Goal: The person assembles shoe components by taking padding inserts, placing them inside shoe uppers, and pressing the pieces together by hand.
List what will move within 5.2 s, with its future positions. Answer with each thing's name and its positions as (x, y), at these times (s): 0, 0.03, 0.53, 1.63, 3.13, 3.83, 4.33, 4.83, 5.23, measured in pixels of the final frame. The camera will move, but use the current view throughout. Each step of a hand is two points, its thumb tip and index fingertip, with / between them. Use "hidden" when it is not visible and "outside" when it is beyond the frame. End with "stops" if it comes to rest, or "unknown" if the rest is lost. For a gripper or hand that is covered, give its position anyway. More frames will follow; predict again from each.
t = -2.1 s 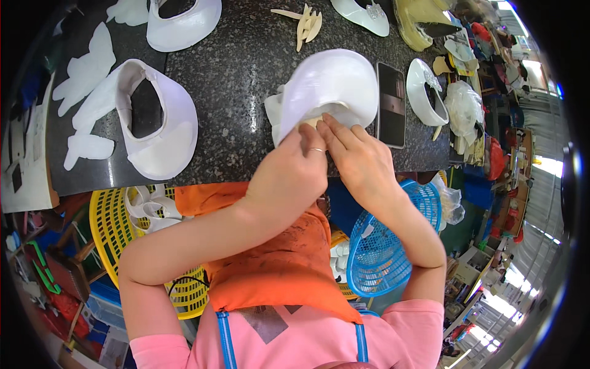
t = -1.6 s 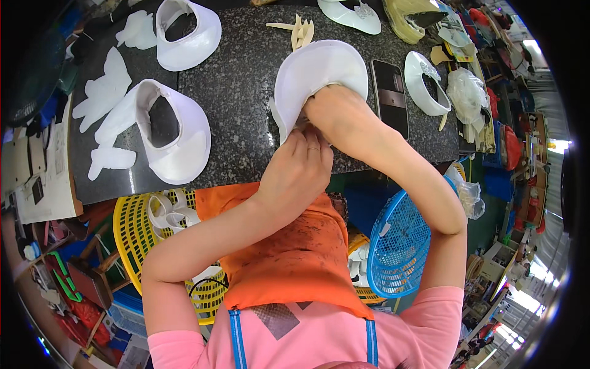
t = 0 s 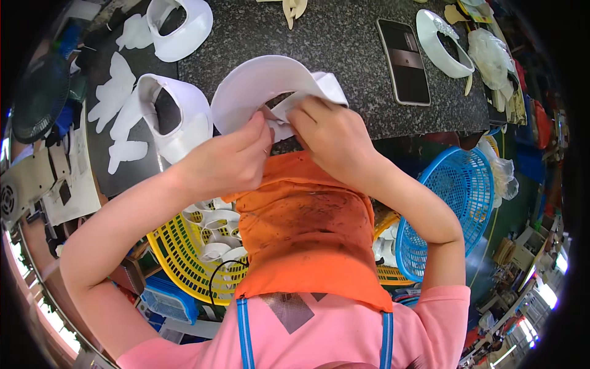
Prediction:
white shoe upper with sparkly ornament: (275, 90) (275, 89) (280, 70) (263, 86) (288, 92) (283, 94) (291, 98) (303, 87) (303, 87)
black smartphone: (404, 63) (404, 63) (404, 63) (404, 63) (495, 162) (467, 141) (490, 133) hidden hidden
left hand: (245, 151)/(261, 130) (246, 153)/(261, 131) (282, 136)/(292, 112) (265, 141)/(271, 128) (277, 139)/(287, 128) (267, 142)/(276, 129) (279, 167)/(286, 144) (313, 151)/(324, 127) (307, 152)/(318, 124)
right hand: (303, 129)/(295, 118) (301, 130)/(292, 119) (300, 94)/(296, 90) (417, 93)/(435, 77) (489, 181)/(495, 165) (458, 157)/(479, 134) (477, 136)/(485, 128) (333, 87)/(328, 72) (338, 89)/(334, 67)

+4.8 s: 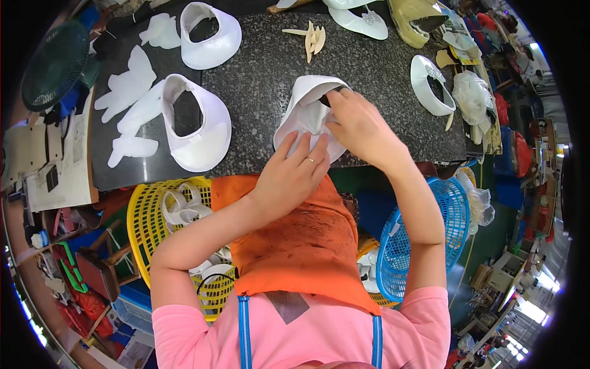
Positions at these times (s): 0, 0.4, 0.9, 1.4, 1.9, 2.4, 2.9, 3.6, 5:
white shoe upper with sparkly ornament: (310, 115) (311, 115) (303, 97) (306, 103) (313, 103) (314, 106) (317, 97) (318, 100) (316, 110)
left hand: (312, 172)/(323, 151) (306, 172)/(319, 148) (297, 159)/(309, 137) (297, 153)/(309, 133) (301, 148)/(308, 137) (298, 154)/(314, 137) (271, 122)/(288, 108) (284, 143)/(298, 125) (280, 149)/(291, 139)
right hand: (334, 117)/(332, 105) (341, 120)/(340, 101) (321, 133)/(322, 126) (326, 145)/(322, 140) (340, 136)/(330, 124) (337, 154)/(329, 138) (302, 126)/(309, 108) (321, 117)/(320, 111) (317, 134)/(316, 131)

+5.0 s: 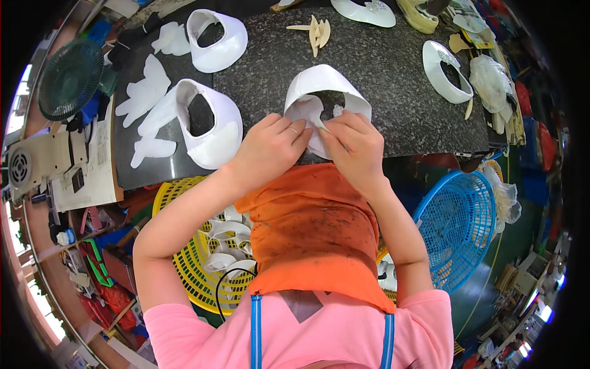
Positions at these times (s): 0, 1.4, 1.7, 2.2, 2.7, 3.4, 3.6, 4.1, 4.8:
white shoe upper with sparkly ornament: (326, 103) (322, 115) (321, 116) (324, 124) (326, 119) (323, 121) (325, 120) (325, 115) (331, 111)
left hand: (293, 145)/(303, 134) (292, 147)/(304, 133) (286, 153)/(301, 135) (279, 163)/(294, 144) (312, 175)/(325, 142) (310, 174)/(320, 158) (316, 171)/(320, 156) (325, 164)/(324, 150) (334, 145)/(332, 143)
right hand: (329, 128)/(327, 125) (326, 162)/(318, 145) (329, 164)/(321, 146) (331, 176)/(321, 155) (346, 166)/(339, 154) (356, 176)/(346, 163) (355, 171)/(346, 157) (347, 151)/(344, 147) (349, 146)/(365, 140)

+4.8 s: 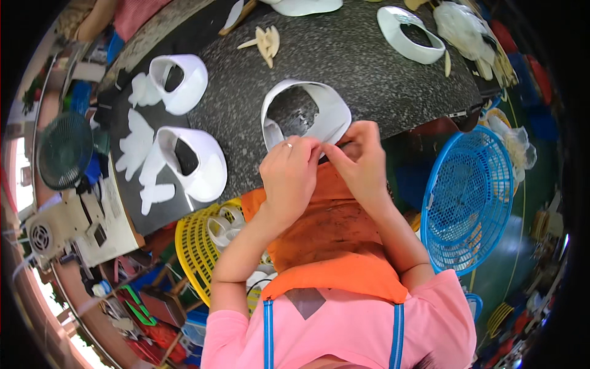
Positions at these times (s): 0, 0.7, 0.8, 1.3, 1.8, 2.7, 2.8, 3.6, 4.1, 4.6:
left hand: (316, 148)/(313, 147) (318, 136)/(310, 132) (314, 135)/(307, 132) (303, 122)/(304, 125) (305, 120)/(303, 121) (305, 121)/(306, 121) (304, 121)/(304, 120) (314, 158)/(315, 139) (303, 157)/(305, 144) (294, 144)/(295, 134)
right hand: (334, 144)/(348, 134) (342, 141)/(335, 124) (342, 142)/(335, 124) (341, 140)/(333, 125) (325, 136)/(325, 128) (338, 132)/(336, 125) (336, 131)/(331, 125) (349, 140)/(336, 126) (334, 150)/(324, 139) (311, 146)/(308, 135)

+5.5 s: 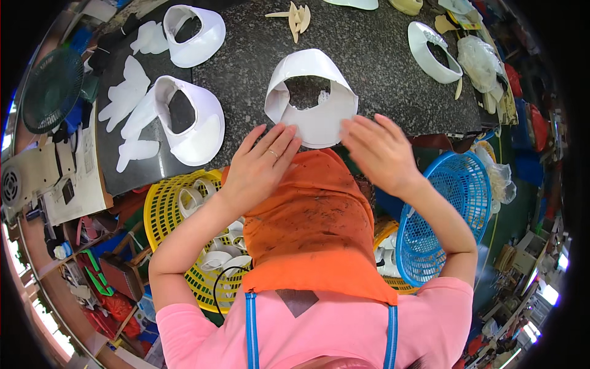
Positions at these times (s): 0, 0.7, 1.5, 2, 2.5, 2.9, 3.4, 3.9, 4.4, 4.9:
white shoe upper with sparkly ornament: (312, 100) (322, 83) (304, 56) (304, 67) (308, 81) (310, 85) (315, 88) (293, 88) (272, 103) (284, 98)
left hand: (286, 163)/(296, 139) (294, 74)/(297, 60) (271, 92)/(275, 77) (272, 99)/(275, 90) (272, 113)/(277, 95) (269, 125)/(276, 104) (276, 122)/(291, 98) (254, 128)/(259, 122) (242, 140)/(248, 136) (251, 141)/(259, 127)
right hand: (360, 153)/(347, 135) (304, 131)/(310, 116) (295, 83)/(294, 81) (300, 97)/(299, 92) (304, 111)/(298, 100) (311, 117)/(302, 103) (327, 127)/(316, 112) (292, 113)/(281, 98) (266, 131)/(269, 127) (273, 121)/(275, 117)

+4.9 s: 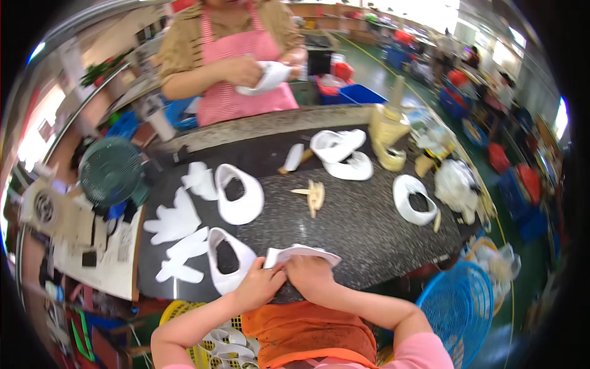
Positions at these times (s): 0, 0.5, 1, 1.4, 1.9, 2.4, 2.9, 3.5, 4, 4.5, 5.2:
white shoe upper with sparkly ornament: (301, 256) (304, 259) (313, 238) (322, 289) (317, 254) (308, 248) (317, 257) (337, 257) (304, 236) (308, 263) (303, 257)
left hand: (273, 286)/(281, 277) (280, 283)/(290, 275) (293, 276)/(294, 273) (302, 329)/(307, 325) (274, 274)/(260, 250) (332, 281)/(330, 266) (335, 288)/(335, 277) (321, 283)/(318, 280) (306, 280)/(299, 266) (313, 289)/(302, 292) (316, 277)/(312, 283)
right hand: (292, 273)/(293, 271) (309, 284)/(293, 274) (315, 277)/(311, 271) (330, 325)/(326, 319) (325, 279)/(359, 275) (332, 249)/(349, 267) (334, 258)/(335, 275) (360, 241)/(345, 233) (333, 239)/(318, 238) (317, 251)/(311, 256) (314, 258)/(309, 263)

